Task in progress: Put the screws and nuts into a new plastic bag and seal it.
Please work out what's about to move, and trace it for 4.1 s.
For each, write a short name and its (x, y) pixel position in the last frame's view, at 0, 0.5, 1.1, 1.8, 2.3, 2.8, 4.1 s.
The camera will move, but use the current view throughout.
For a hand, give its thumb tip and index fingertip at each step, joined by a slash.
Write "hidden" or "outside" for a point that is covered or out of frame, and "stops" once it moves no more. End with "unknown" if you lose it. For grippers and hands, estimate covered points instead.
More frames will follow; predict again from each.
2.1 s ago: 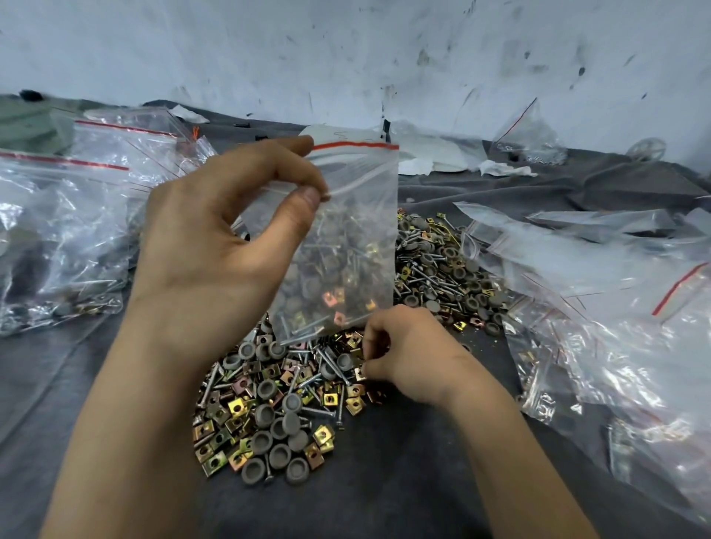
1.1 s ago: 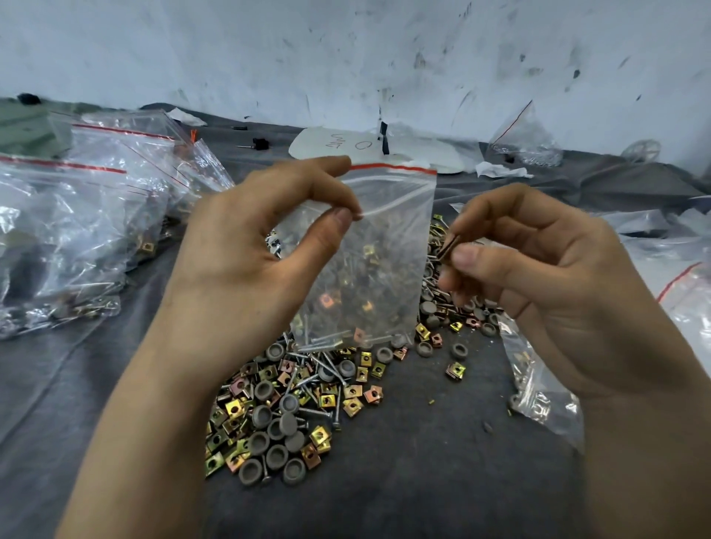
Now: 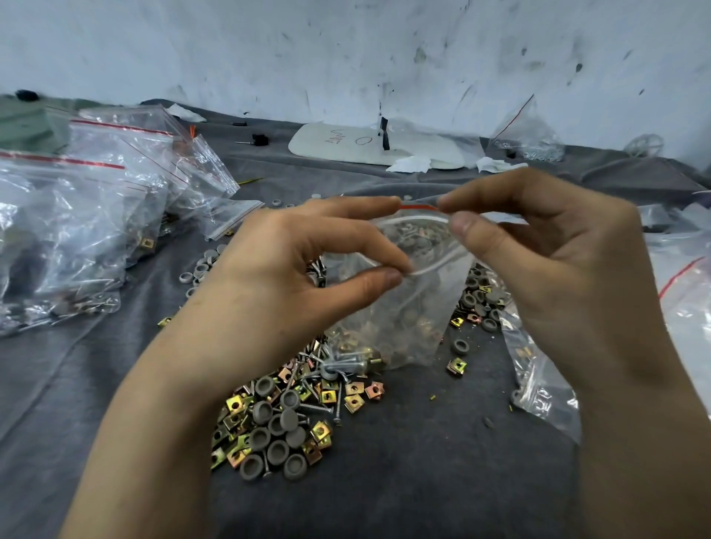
clear zip bag with red strip, holding hardware: (394, 293) (350, 235) (323, 217) (429, 288) (377, 254) (335, 243) (351, 258)
square brass clip nut: (374, 362) (368, 324) (348, 308) hidden hidden hidden hidden
square brass clip nut: (400, 348) (400, 348) (374, 309) (521, 191) hidden hidden hidden
square brass clip nut: hidden hidden hidden hidden (368, 355) (366, 356) (401, 276)
left hand: (404, 280)/(423, 272) (327, 177)/(338, 166) (292, 154)/(301, 141) (431, 262)/(442, 261) (387, 211)/(396, 196) (332, 191)/(345, 179) (352, 207)/(367, 204)
right hand: (444, 214)/(442, 201) (403, 335)/(402, 337) (368, 317)/(372, 318) (521, 200)/(525, 191) (471, 258)/(466, 256) (370, 358)/(349, 352) (419, 309)/(435, 281)

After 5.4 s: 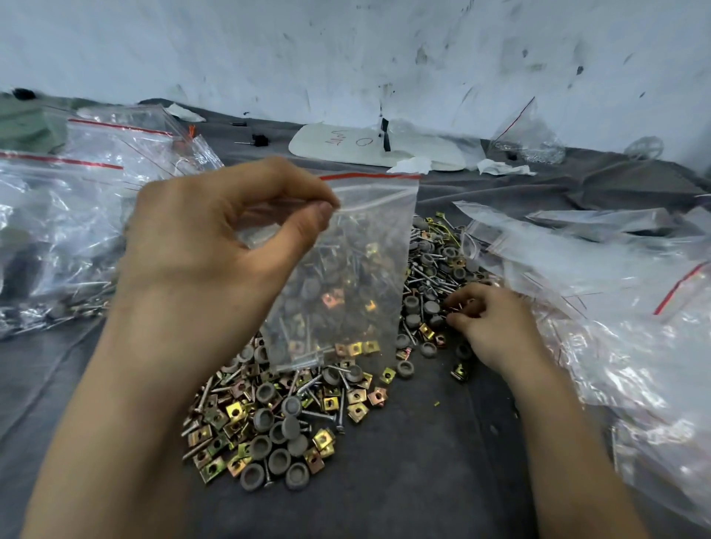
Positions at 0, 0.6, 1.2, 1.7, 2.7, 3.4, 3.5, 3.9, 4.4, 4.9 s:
clear zip bag with red strip, holding hardware: (339, 272) (339, 274) (412, 313) (382, 283) (402, 309) (373, 290) (368, 289) (394, 306) (375, 291) (356, 284)
round grey plastic cap: (437, 320) (438, 311) (443, 233) (416, 361) (424, 381) (409, 364) (403, 364) (421, 375) hidden hidden
round grey plastic cap: (428, 349) (428, 349) (438, 347) (446, 344) (462, 196) (385, 367) (381, 367) (398, 375) hidden hidden
round grey plastic cap: (463, 352) (463, 352) (463, 352) (463, 352) (463, 352) (465, 357) (462, 355) (445, 230) hidden hidden
left hand: (333, 202)/(346, 205) (343, 209)/(358, 204) (433, 252)/(440, 248) (380, 218)/(390, 204) (423, 258)/(431, 253) (378, 229)/(384, 222) (373, 226)/(381, 221) (420, 261)/(431, 253) (380, 227)/(388, 222) (354, 216)/(366, 212)
right hand: (445, 312)/(440, 302) (434, 294)/(433, 305) (452, 213)/(451, 216) (422, 348)/(434, 348) (455, 194)/(480, 170) (457, 364)/(463, 353) (456, 360)/(461, 347) (435, 217)/(451, 207) (479, 223)/(478, 218) (434, 330)/(437, 327)

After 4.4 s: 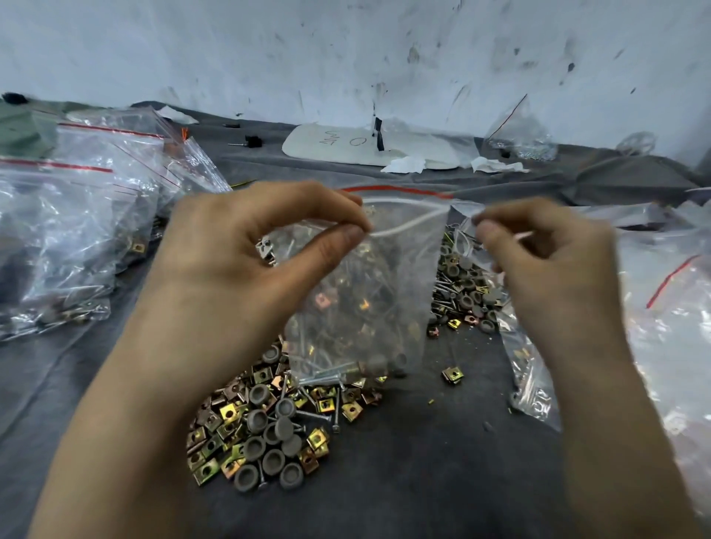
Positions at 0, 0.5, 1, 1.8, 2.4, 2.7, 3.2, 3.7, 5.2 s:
clear zip bag with red strip, holding hardware: (362, 289) (344, 283) (355, 291) (343, 286) (349, 292) (363, 300) (321, 282) (331, 287) (395, 308)
round grey plastic cap: hidden (431, 325) (457, 224) hidden hidden hidden hidden hidden hidden
round grey plastic cap: hidden hidden hidden (413, 332) (451, 218) (403, 213) hidden hidden hidden
left hand: (366, 225)/(374, 220) (340, 215)/(352, 210) (365, 232)/(378, 223) (340, 208)/(352, 204) (358, 225)/(365, 221) (383, 235)/(392, 226) (320, 191)/(329, 192) (340, 214)/(349, 211) (359, 226)/(356, 235)
right hand: (468, 220)/(467, 215) (428, 328)/(430, 325) (443, 233)/(451, 228) (394, 323)/(403, 315) (444, 214)/(443, 215) (404, 208)/(400, 201) (384, 364)/(379, 360) (421, 248)/(432, 240) (484, 258)/(483, 247)

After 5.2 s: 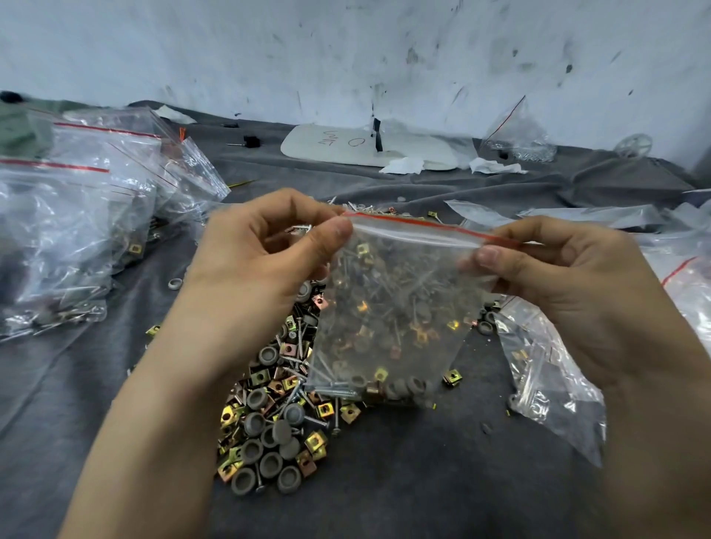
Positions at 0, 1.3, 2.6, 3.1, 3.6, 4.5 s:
clear zip bag with red strip, holding hardware: (394, 311) (404, 327) (397, 332) (396, 334) (392, 328) (388, 314)
left hand: (358, 228)/(355, 237) (407, 255)/(398, 270) (412, 264)/(403, 271) (422, 263)/(397, 279) (399, 250)/(377, 272) (374, 235)/(396, 227)
right hand: (483, 261)/(482, 249) (446, 279)/(447, 273) (407, 283)/(415, 275) (436, 291)/(440, 286) (447, 277)/(435, 271) (441, 270)/(425, 252)

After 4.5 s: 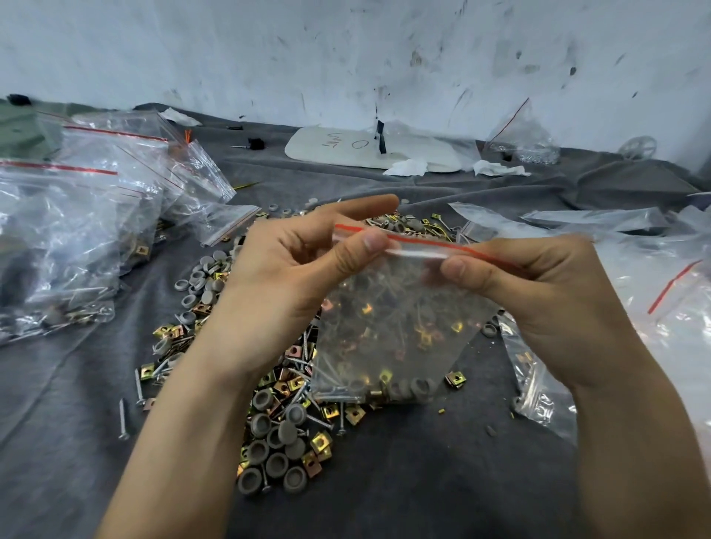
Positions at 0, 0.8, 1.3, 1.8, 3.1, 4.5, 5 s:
clear zip bag with red strip, holding hardware: (394, 317) (381, 253) (265, 275) (124, 301) stops
new clear zip bag with red strip: hidden hidden hidden hidden (550, 280) (461, 373) (434, 347)
left hand: (381, 239)/(402, 231) (345, 210)/(374, 216) unknown
right hand: (447, 274)/(431, 255) (420, 319)/(388, 330) (424, 314)/(428, 355) (523, 313)/(521, 308) (525, 287)/(520, 290) (459, 289)/(441, 305) (449, 257)/(456, 261)

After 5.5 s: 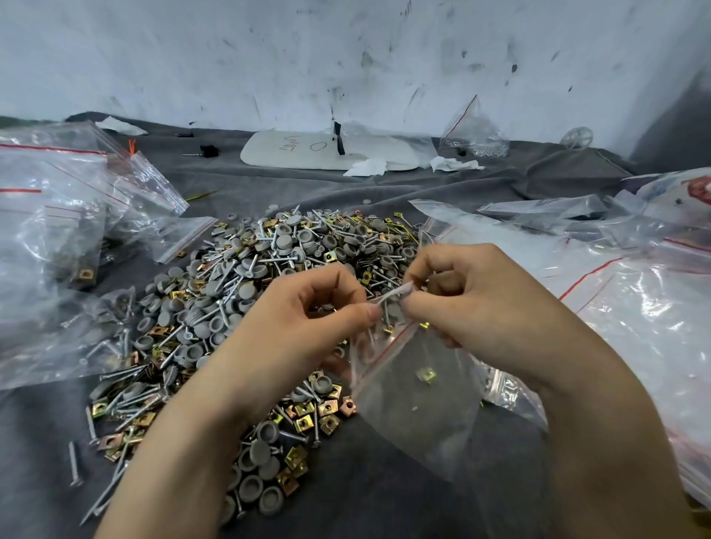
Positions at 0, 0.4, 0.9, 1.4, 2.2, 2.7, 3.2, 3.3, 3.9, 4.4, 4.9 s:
new clear zip bag with red strip: (417, 387) (432, 414) (366, 426) (288, 426) (355, 374) (403, 385) (354, 333) (336, 327) (357, 357) (337, 331) (321, 336)
round grey plastic cap: hidden hidden hidden (394, 311) (392, 253) (373, 266) (335, 355) (334, 354) hidden hidden hidden
round grey plastic cap: hidden hidden hidden hidden hidden hidden hidden hidden (399, 235) (366, 397) (339, 404)
left hand: (387, 316)/(369, 330) (379, 338)/(400, 316) (336, 336)/(333, 356) (283, 306)/(266, 331) (315, 317)/(322, 329) (351, 329)/(350, 347) (298, 288)/(302, 310) (284, 283)/(289, 304) (329, 301)/(315, 327) (289, 283)/(293, 307) (283, 288)/(285, 309)
right hand: (392, 299)/(396, 302) (399, 307)/(393, 312) (409, 283)/(413, 295) (387, 308)/(390, 293) (396, 250)/(393, 245) (371, 262)/(376, 251) (376, 304)/(377, 306) (353, 341)/(355, 337) (384, 245)/(398, 228) (367, 296)/(366, 293) (339, 316)/(336, 314)

